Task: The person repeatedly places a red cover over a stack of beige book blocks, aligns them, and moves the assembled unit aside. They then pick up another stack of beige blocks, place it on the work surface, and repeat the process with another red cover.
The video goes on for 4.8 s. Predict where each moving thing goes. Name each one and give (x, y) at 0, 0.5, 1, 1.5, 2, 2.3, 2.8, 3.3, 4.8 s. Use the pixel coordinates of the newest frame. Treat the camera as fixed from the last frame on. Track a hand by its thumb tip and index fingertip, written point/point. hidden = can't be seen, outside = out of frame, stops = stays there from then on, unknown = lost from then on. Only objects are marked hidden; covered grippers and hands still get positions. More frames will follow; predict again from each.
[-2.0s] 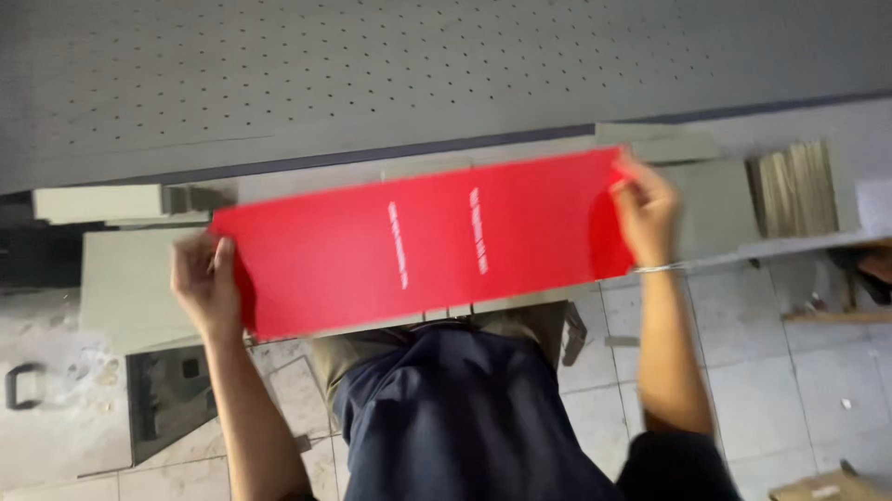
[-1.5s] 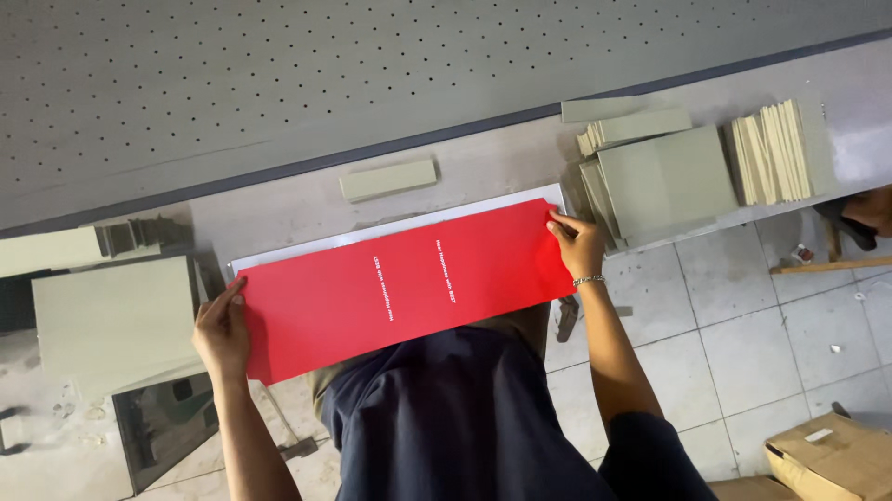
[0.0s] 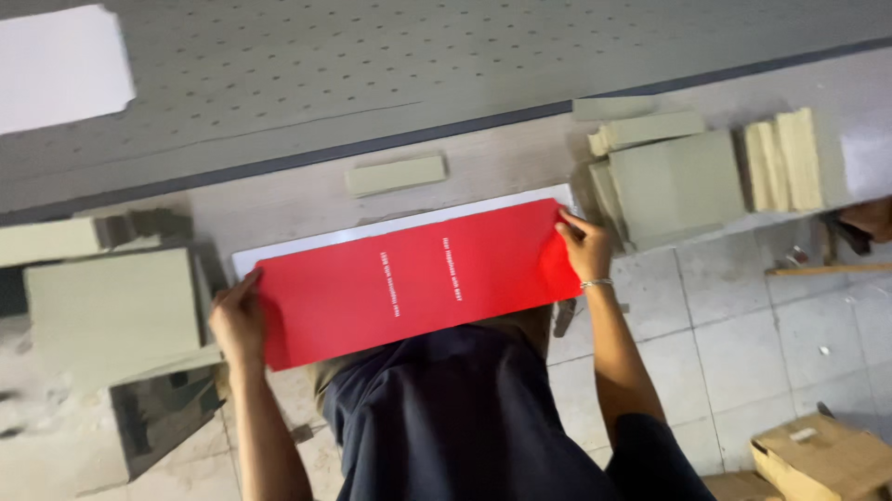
red cover sheet: (415, 284) (403, 285) (401, 285) (417, 268) (413, 276) (403, 287) (404, 294) (404, 277) (502, 48)
left hand: (250, 294)/(254, 274) (254, 300)/(254, 267) (256, 299)/(260, 268) (318, 259)/(265, 240) (480, 270)/(468, 234) (309, 273)/(274, 251) (367, 290)/(340, 252) (364, 297)/(363, 276) (361, 297)/(337, 276)
right hand: (560, 227)/(563, 210) (562, 223)/(567, 209) (564, 224)/(568, 208) (360, 279)/(356, 240) (505, 222)/(527, 182) (486, 231)/(511, 200) (478, 255)/(489, 216) (501, 264)/(478, 250) (627, 268)/(671, 191)

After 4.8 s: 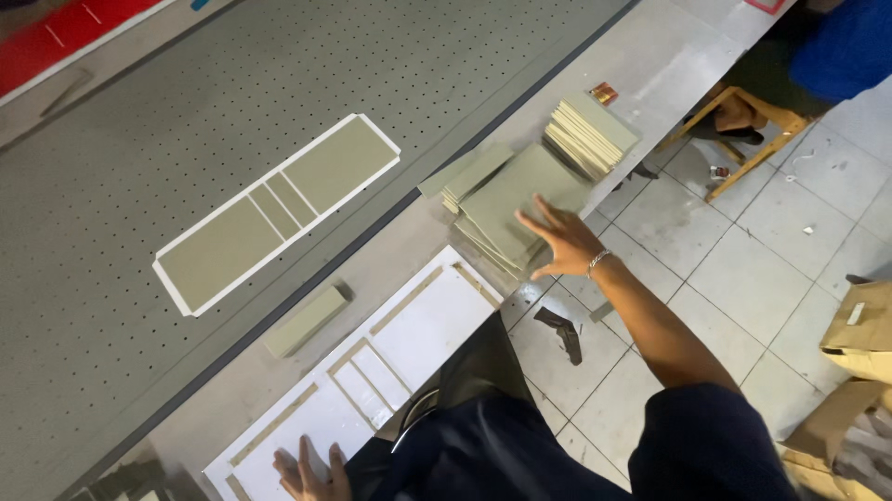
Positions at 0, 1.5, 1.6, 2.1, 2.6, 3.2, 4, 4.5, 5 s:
large beige board: (525, 199) (428, 320) (434, 319) (429, 327) stops
large beige board: hidden outside outside (267, 496) (290, 461) stops
narrow beige spine strip: hidden hidden hidden hidden hidden hidden (306, 307) (350, 393) (345, 392)
narrow beige spine strip: hidden hidden hidden hidden hidden (304, 309) (334, 273) (381, 371) (379, 367)
left hand: (335, 446)/(303, 441) outside outside (344, 480)/(339, 455) (367, 452)/(362, 434) (304, 336)/(267, 310) (299, 336)/(282, 315) (392, 410)/(361, 388) (381, 408)/(356, 385)
right hand: (534, 283)/(515, 211) (455, 357)/(428, 360) (461, 369)/(436, 357) (456, 378)/(432, 363) (445, 380)/(427, 362) (328, 308)/(315, 293) (359, 291)/(357, 267) (398, 404)/(389, 377) (396, 397)/(386, 372)

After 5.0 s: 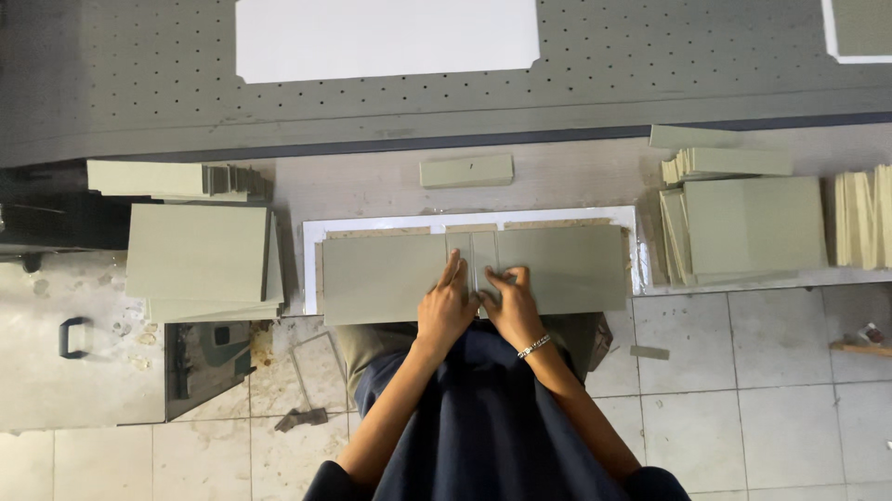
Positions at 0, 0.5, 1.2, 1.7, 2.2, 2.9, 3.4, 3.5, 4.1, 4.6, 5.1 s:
red cover sheet: (386, 38) (386, 38) (386, 38) (386, 38) outside (670, 88) (582, 117) (546, 133) (468, 291) stops
left hand: (475, 301)/(465, 264) (466, 286)/(462, 248) (488, 289)/(492, 251) (496, 304)/(487, 246) (496, 292)/(488, 248) (523, 102)/(515, 80) (333, 140)/(318, 116) (292, 152)/(253, 131) (301, 267)/(308, 253) (302, 259)/(305, 244) (302, 268)/(307, 252)
right hand: (482, 297)/(487, 271) (492, 271)/(493, 241) (591, 175)/(598, 160) (676, 76)/(689, 51) (704, 35)/(680, 5) outside outside (872, 80)/(869, 94) (624, 248)/(623, 239) stops

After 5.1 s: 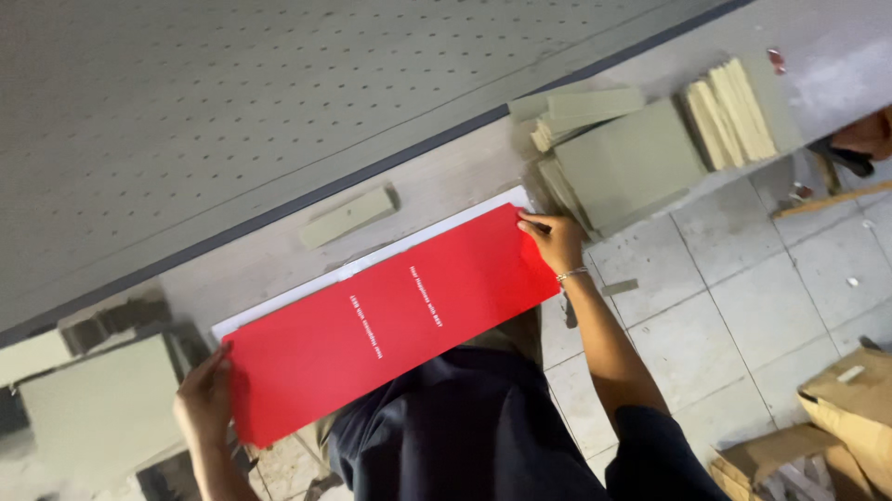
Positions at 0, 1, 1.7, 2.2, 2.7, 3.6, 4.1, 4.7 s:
red cover sheet: (394, 319) (426, 279) (412, 291) (415, 286) (414, 286) (412, 262) (355, 155) (309, 42)
large beige board: hidden hidden hidden hidden hidden hidden (457, 114) (395, 13)
large beige board: hidden hidden hidden hidden hidden hidden (234, 210) (227, 65)
narrow beige spine strip: hidden hidden hidden hidden hidden hidden (331, 165) (301, 42)
narrow beige spine strip: hidden hidden hidden hidden hidden hidden (359, 152) (324, 35)
left hand: (224, 364)/(225, 346) (239, 361)/(240, 325) (283, 326)/(234, 316) (413, 288)/(397, 260) (278, 322)/(240, 306) (313, 349)/(322, 343) (104, 230)/(109, 233) (295, 325)/(270, 310)
right hand: (519, 222)/(520, 212) (522, 214)/(525, 205) (306, 355)/(297, 311) (455, 242)/(472, 196) (309, 356)/(290, 321) (471, 268)/(443, 259) (470, 68)/(484, 65) (469, 241)/(465, 232)

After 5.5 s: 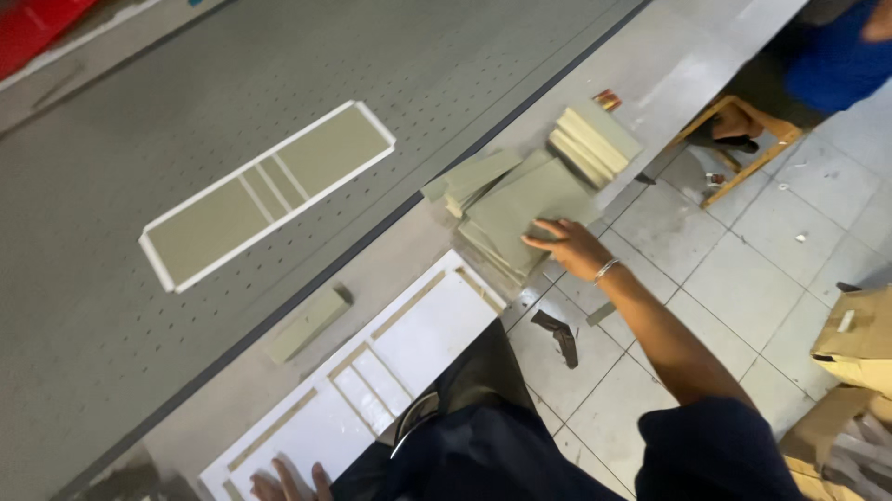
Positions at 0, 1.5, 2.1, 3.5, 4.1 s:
large beige board: (530, 209) (421, 339) stops
large beige board: outside outside outside (269, 484) (269, 484)
narrow beige spine strip: hidden hidden hidden (289, 332) (324, 298)
right hand: (567, 252)/(523, 239) (450, 384)/(425, 380) (451, 389)/(430, 375) (331, 324)/(302, 297) (362, 299)/(350, 278)

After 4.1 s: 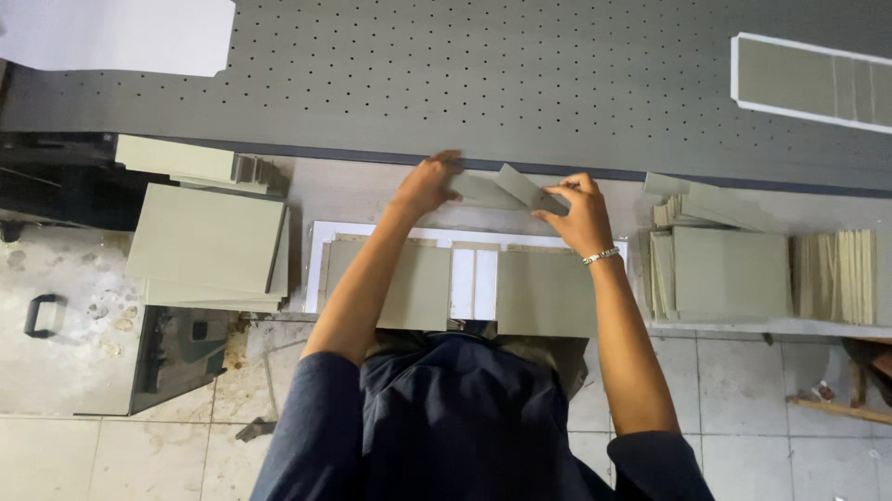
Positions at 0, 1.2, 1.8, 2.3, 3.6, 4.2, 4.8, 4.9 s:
red cover sheet: (118, 35) (118, 35) (118, 35) (118, 35) (402, 98) (567, 137) (468, 299) (470, 298)
narrow beige spine strip: (474, 185) (465, 278) (462, 285) (465, 291) (465, 291) (465, 291) hidden hidden
narrow beige spine strip: (527, 189) (488, 279) (486, 286) (489, 293) (489, 293) (489, 293) hidden hidden
left hand: (457, 199)/(464, 171) (473, 310)/(475, 287) (464, 302)/(473, 274) (448, 262)/(443, 231) (401, 148)/(342, 94) (333, 177)/(299, 150) (323, 273)/(328, 247) (321, 272)/(326, 246)
right hand: (538, 216)/(546, 191) (482, 306)/(492, 280) (483, 285)/(486, 257) (505, 261)/(524, 231) (471, 59)/(447, 61) (841, 92)/(846, 109) (618, 295)/(619, 277) (617, 295)/(618, 277)

